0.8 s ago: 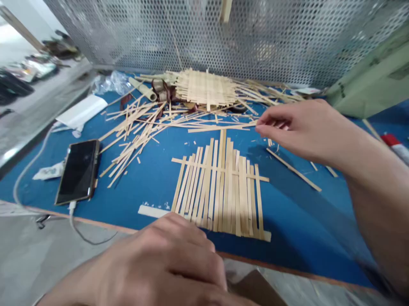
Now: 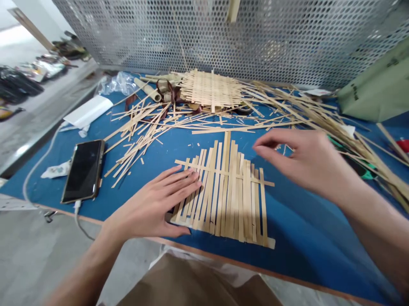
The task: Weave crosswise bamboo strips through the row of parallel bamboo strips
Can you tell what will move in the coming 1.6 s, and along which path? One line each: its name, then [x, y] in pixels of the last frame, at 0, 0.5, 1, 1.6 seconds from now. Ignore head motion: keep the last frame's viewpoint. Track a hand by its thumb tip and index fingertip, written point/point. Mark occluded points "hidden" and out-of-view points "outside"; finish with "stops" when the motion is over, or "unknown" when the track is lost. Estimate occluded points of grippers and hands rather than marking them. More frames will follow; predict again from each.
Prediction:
thin flat bamboo strip: [204, 184] [196, 182] stops
left hand: [193, 230]/[202, 184] [190, 223]/[196, 191] [190, 220]/[194, 194] [193, 221]/[195, 200]
right hand: [258, 147]/[255, 152] [204, 144]/[203, 149] [200, 143]/[202, 150] [201, 147]/[200, 152]

